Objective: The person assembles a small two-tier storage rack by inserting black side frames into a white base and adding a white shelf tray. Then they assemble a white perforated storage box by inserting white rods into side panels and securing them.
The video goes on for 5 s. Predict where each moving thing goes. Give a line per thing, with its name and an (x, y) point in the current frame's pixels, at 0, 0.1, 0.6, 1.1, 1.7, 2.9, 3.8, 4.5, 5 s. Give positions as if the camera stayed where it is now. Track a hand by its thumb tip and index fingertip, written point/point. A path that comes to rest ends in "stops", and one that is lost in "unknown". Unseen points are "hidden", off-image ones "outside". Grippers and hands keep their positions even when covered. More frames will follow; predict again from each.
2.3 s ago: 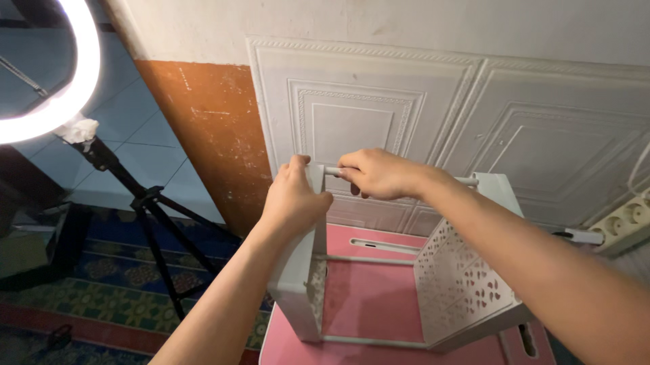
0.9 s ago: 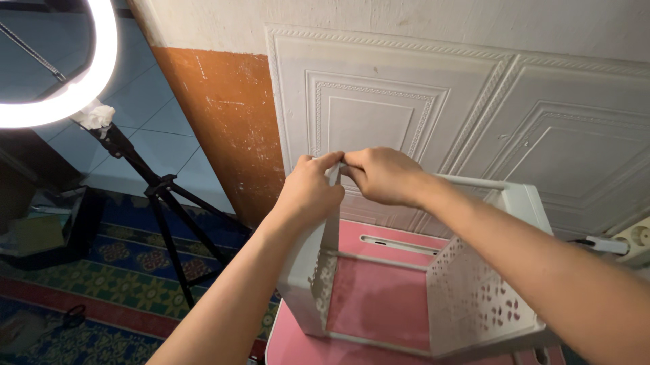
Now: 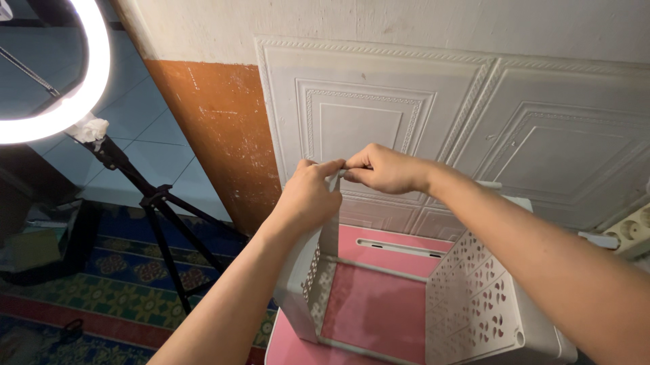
white two-tier perforated rack: (401, 274) (402, 275) (402, 274) (405, 274) (412, 272) (415, 257) (416, 258) (410, 261) (395, 243)
white plastic rod: (419, 178) (422, 182) (491, 183) (523, 172) (553, 151) (560, 303) outside outside outside
left hand: (331, 194)/(340, 159) (331, 191)/(340, 158) (330, 191)/(342, 157) (331, 188)/(342, 157) (353, 178)/(359, 153) (532, 225)/(495, 218) (530, 225)/(490, 218) (536, 227)/(478, 205) (529, 174)/(460, 166)
right hand: (346, 176)/(353, 186) (343, 177)/(346, 183) (378, 177)/(386, 177) (431, 152)/(431, 148) (546, 149)/(542, 153) (542, 325)/(549, 318) (526, 328)/(542, 344) (470, 246)/(460, 245) (487, 186)/(484, 187)

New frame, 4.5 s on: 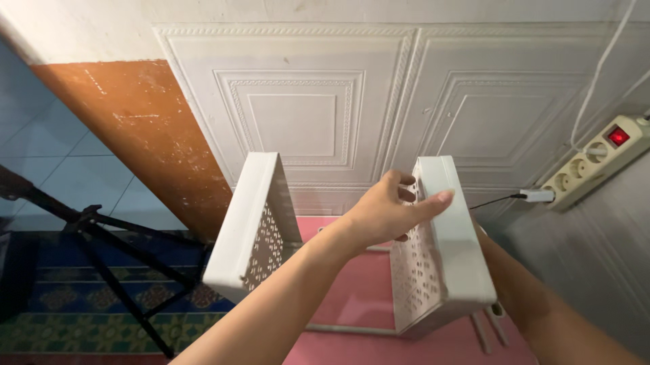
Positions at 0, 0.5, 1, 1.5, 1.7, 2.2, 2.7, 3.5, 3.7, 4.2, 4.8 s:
white two-tier perforated rack: (350, 246) (331, 231) (344, 225) (363, 238) (343, 228) (334, 232) (350, 233) (394, 214) (388, 222) (360, 228) (362, 228)
left hand: (449, 198)/(406, 181) (429, 148)/(378, 146) (364, 124)/(351, 119) (271, 151)/(294, 160) (239, 167)/(266, 167) (219, 184)/(243, 185) (241, 188)/(234, 190) (308, 223)/(310, 235) (293, 213)/(316, 232) (257, 185)/(287, 202) (266, 182)/(264, 216)
right hand: (408, 222)/(401, 221) (417, 161)/(416, 162) (401, 149)/(411, 145) (446, 168)/(460, 146) (451, 180)/(470, 160) (432, 176)/(425, 183) (445, 130)/(433, 149) (320, 146)/(343, 114) (275, 175)/(305, 138) (257, 195)/(268, 171) (265, 259)/(287, 257)

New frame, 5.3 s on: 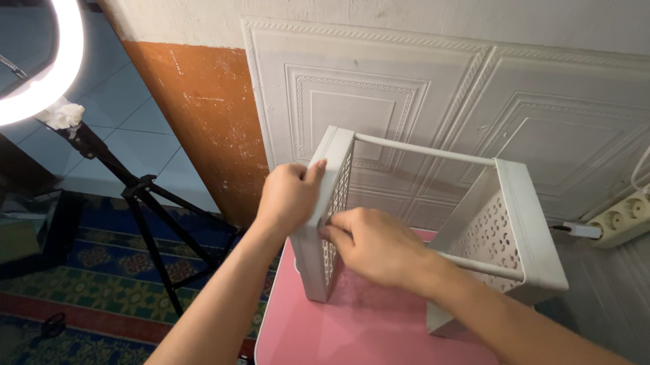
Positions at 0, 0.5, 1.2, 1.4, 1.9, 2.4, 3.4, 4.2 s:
left hand: (323, 161)/(311, 190) (327, 163)/(314, 192) (440, 203)/(430, 188) (507, 265)/(487, 241) (535, 282)/(510, 270) (538, 281)/(510, 284) (513, 281)/(511, 268) (515, 274)/(505, 269)
right hand: (324, 232)/(324, 236) (328, 242)/(339, 239) (477, 200)/(481, 189) (535, 214)/(551, 189) (513, 223)/(550, 183) (517, 227)/(530, 184) (524, 225)/(530, 183) (523, 222)/(530, 182)

